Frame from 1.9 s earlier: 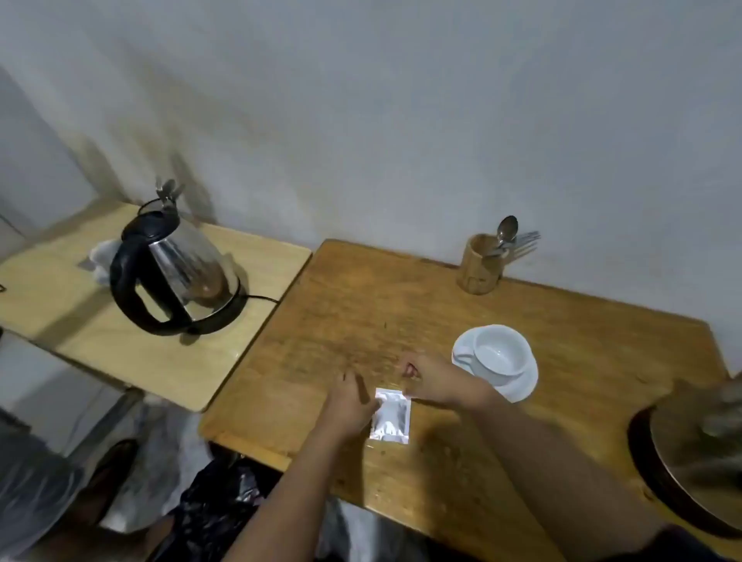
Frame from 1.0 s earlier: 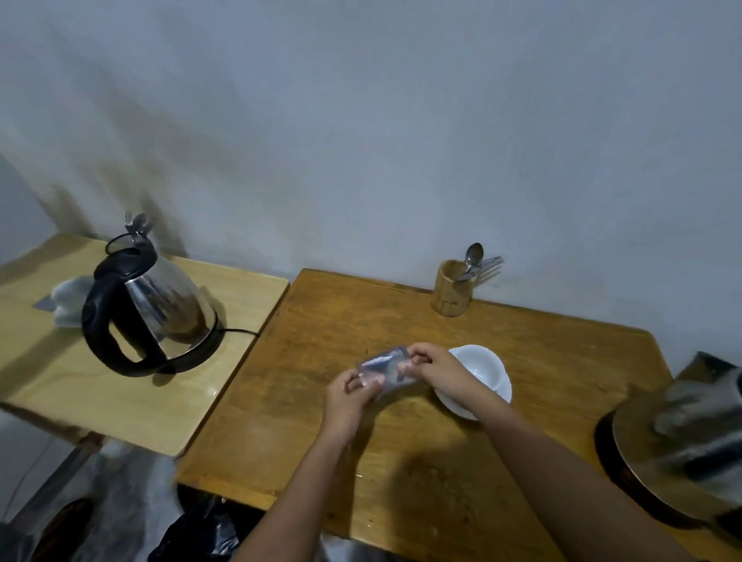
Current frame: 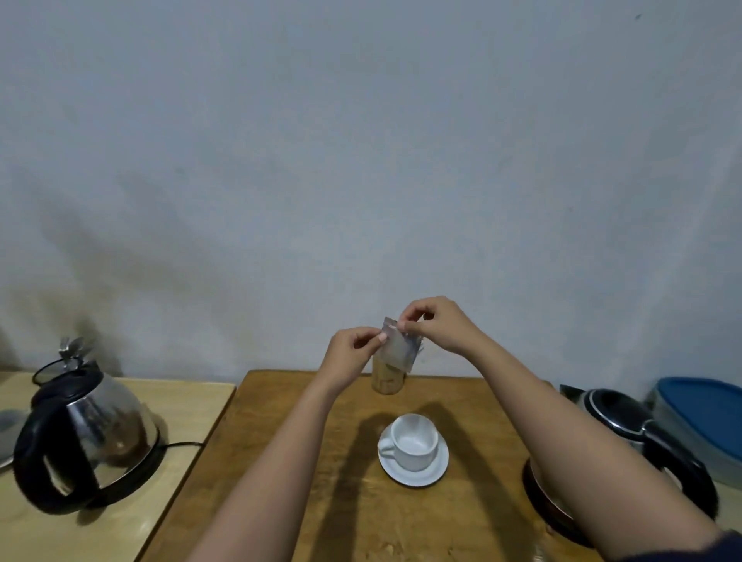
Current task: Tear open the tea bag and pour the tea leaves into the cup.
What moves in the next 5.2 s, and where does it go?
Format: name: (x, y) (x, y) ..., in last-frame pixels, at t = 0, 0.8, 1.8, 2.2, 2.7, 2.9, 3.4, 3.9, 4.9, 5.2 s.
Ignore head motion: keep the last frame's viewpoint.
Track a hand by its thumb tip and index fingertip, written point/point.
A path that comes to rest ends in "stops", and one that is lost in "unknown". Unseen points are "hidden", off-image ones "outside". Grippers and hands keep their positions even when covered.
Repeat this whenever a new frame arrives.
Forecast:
silver foil tea sachet: (400, 344) (378, 350) (371, 378) (352, 376) (318, 371) (310, 369) (308, 365) (338, 360) (301, 414) (271, 445)
narrow silver foil strip: hidden hidden hidden hidden hidden hidden hidden hidden (381, 380) (339, 486)
left hand: (385, 334)/(391, 335) (368, 334)/(376, 337) (371, 350)/(379, 361) (354, 353)/(366, 362) (319, 348)/(330, 361) (309, 348)/(319, 363) (305, 355)/(311, 366) (331, 344)/(330, 352) (302, 395)/(304, 398) (272, 423)/(271, 432)
right hand: (399, 325)/(397, 328) (392, 335)/(389, 341) (385, 349)/(374, 356) (370, 355)/(367, 361) (349, 375)/(337, 376) (340, 377)/(332, 377) (342, 378)/(325, 378) (360, 320)/(352, 326) (398, 365)/(386, 367) (349, 461)/(340, 465)

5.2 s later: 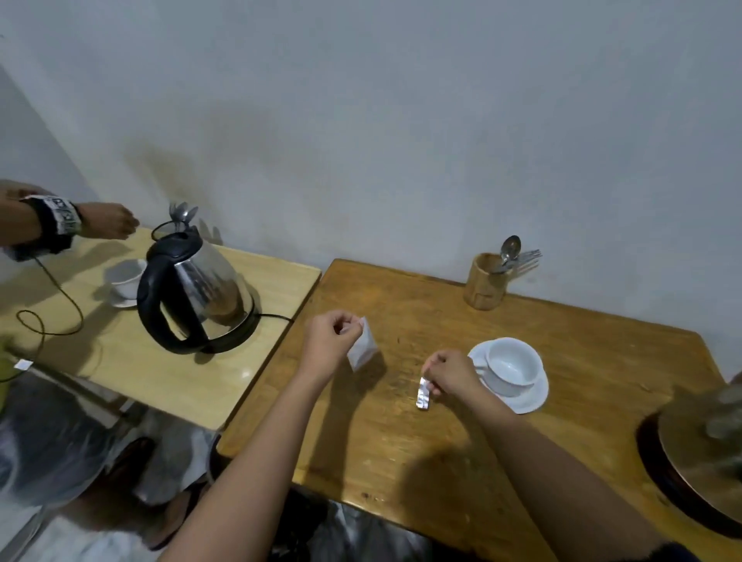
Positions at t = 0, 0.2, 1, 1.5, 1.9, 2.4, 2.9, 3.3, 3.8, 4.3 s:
silver foil tea sachet: (361, 344) (355, 359) (520, 322) (533, 344) (524, 349) (522, 352) (521, 353) (521, 351) (522, 345) (521, 344)
narrow silver foil strip: (423, 394) (407, 412) hidden hidden hidden hidden hidden hidden hidden hidden
left hand: (362, 322)/(360, 330) (355, 337)/(354, 344) (518, 314)/(506, 298) (526, 340)/(529, 330) (513, 339)/(512, 338) (513, 340)/(516, 341) (513, 343)/(516, 343) (512, 341)/(512, 341) (513, 339)/(515, 339) (512, 341)/(503, 344)
right hand: (436, 373)/(427, 376) (424, 396)/(414, 398) (532, 335)/(535, 331) (543, 341)/(544, 333) (539, 342)/(534, 339) (536, 344)/(535, 351) (539, 347)/(530, 351) (536, 350)/(530, 351) (538, 346)/(534, 349) (532, 346)/(537, 347)

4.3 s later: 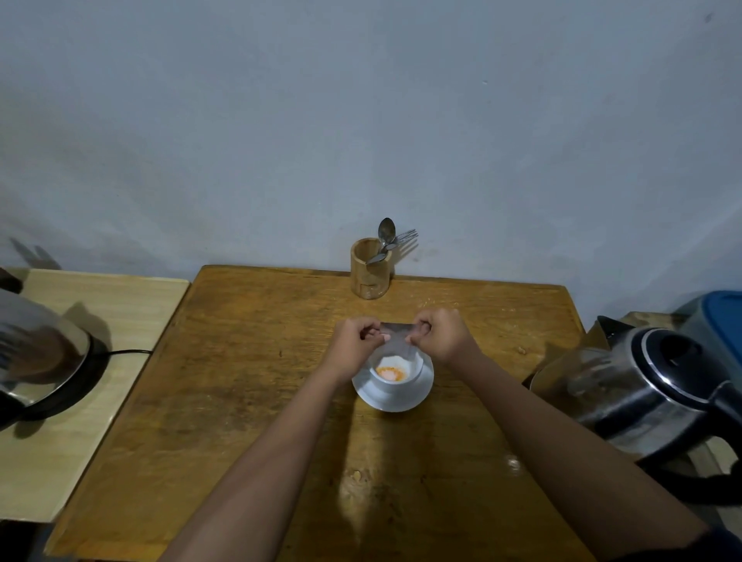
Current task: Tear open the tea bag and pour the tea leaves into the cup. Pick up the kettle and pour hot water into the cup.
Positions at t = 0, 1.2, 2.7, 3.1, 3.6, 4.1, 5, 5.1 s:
silver foil tea sachet: (398, 340) (290, 443) (270, 434) stops
steel electric kettle with black handle: (633, 395) (633, 395) (633, 395) (575, 382) (544, 345) (471, 354) (480, 357) (482, 357)
left hand: (388, 339)/(381, 343) (270, 451)/(267, 434) (362, 362)/(367, 366) (364, 360)/(365, 363) (363, 367)/(366, 368) (361, 368)/(363, 363) (357, 362)/(362, 360) (357, 362)/(362, 360)
right hand: (408, 341)/(412, 341) (294, 443)/(301, 418) outside/(727, 444) outside (732, 326)/(704, 361) (556, 296)/(564, 337) (494, 285)/(515, 320) (498, 285)/(518, 320)

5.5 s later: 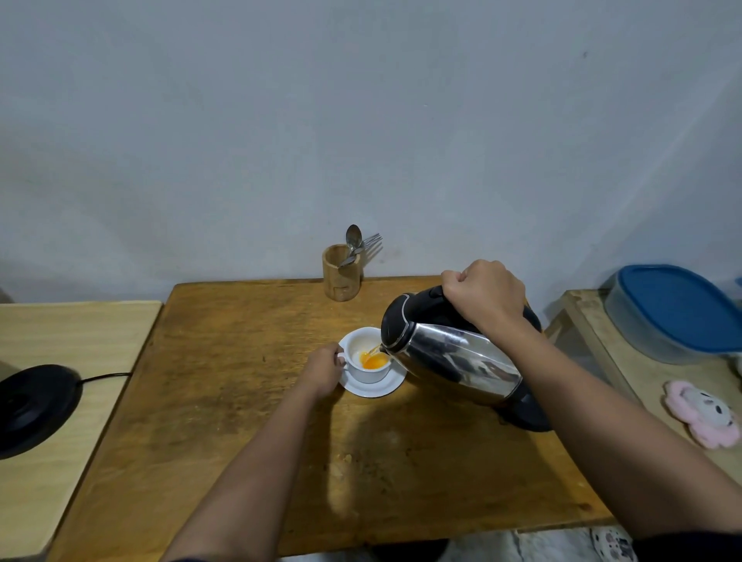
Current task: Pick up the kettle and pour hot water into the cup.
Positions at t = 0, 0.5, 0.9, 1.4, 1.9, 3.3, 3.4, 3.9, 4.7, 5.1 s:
steel electric kettle with black handle: (453, 346) (455, 349) (452, 351) (458, 348) (461, 348) (454, 348) (454, 348) (455, 350) (467, 343) (535, 330)
right hand: (457, 271)/(472, 297) (460, 273)/(473, 300) (456, 275)/(471, 302) (459, 273)/(474, 299) (462, 273)/(475, 301) (463, 274)/(477, 303) (464, 276)/(478, 304) (464, 274)/(477, 302) (538, 277)/(526, 304) (636, 305)/(610, 320)

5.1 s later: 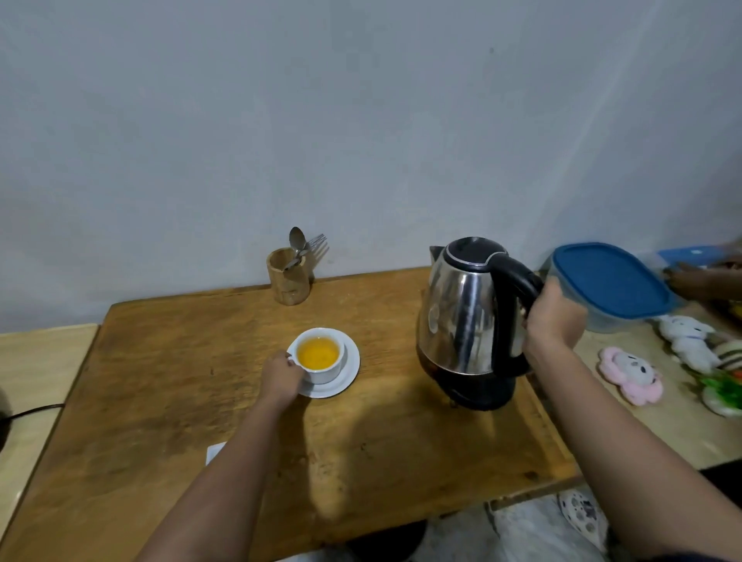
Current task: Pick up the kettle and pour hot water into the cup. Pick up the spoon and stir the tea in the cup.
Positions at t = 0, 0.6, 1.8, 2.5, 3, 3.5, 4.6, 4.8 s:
steel electric kettle with black handle: (467, 313) (502, 324) (503, 346) (502, 330) stops
metal spoon: (293, 262) (293, 262) (293, 262) (293, 262) (293, 262) (294, 267) (318, 323) (325, 344)
right hand: (551, 281)/(532, 297) (593, 316)/(576, 329) (602, 345)/(582, 356) (499, 250)/(489, 241) (326, 276)/(315, 280) (285, 270)/(283, 270) (336, 311)/(339, 313) (337, 325)/(341, 325)

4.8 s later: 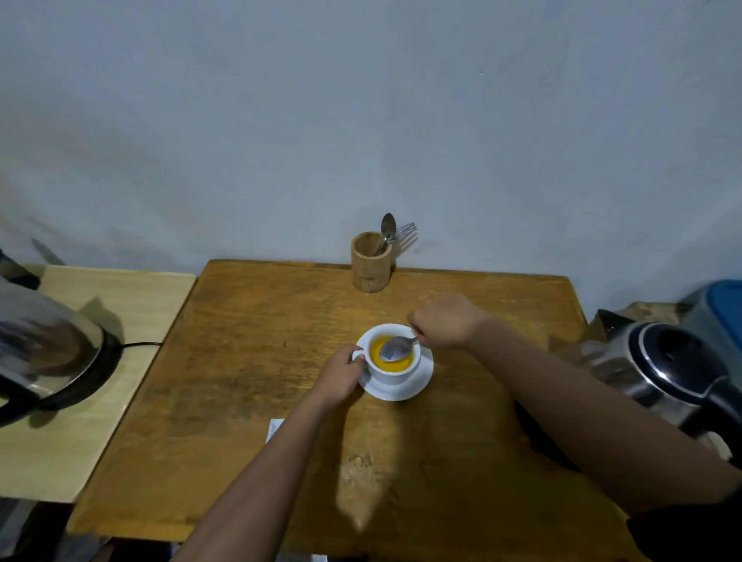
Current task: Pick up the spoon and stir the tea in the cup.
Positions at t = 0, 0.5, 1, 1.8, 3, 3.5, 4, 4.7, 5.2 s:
metal spoon: (400, 346) (391, 356) (393, 343) (392, 355) (383, 351) (395, 350) (394, 342) (389, 341) (382, 357)
right hand: (417, 330)/(420, 330) (409, 337)/(405, 340) (392, 343)/(389, 344) (388, 322)/(389, 333) (388, 317)/(387, 331) (391, 339)/(394, 344) (387, 326)/(385, 329) (388, 320)/(388, 327) (382, 323)/(382, 335)

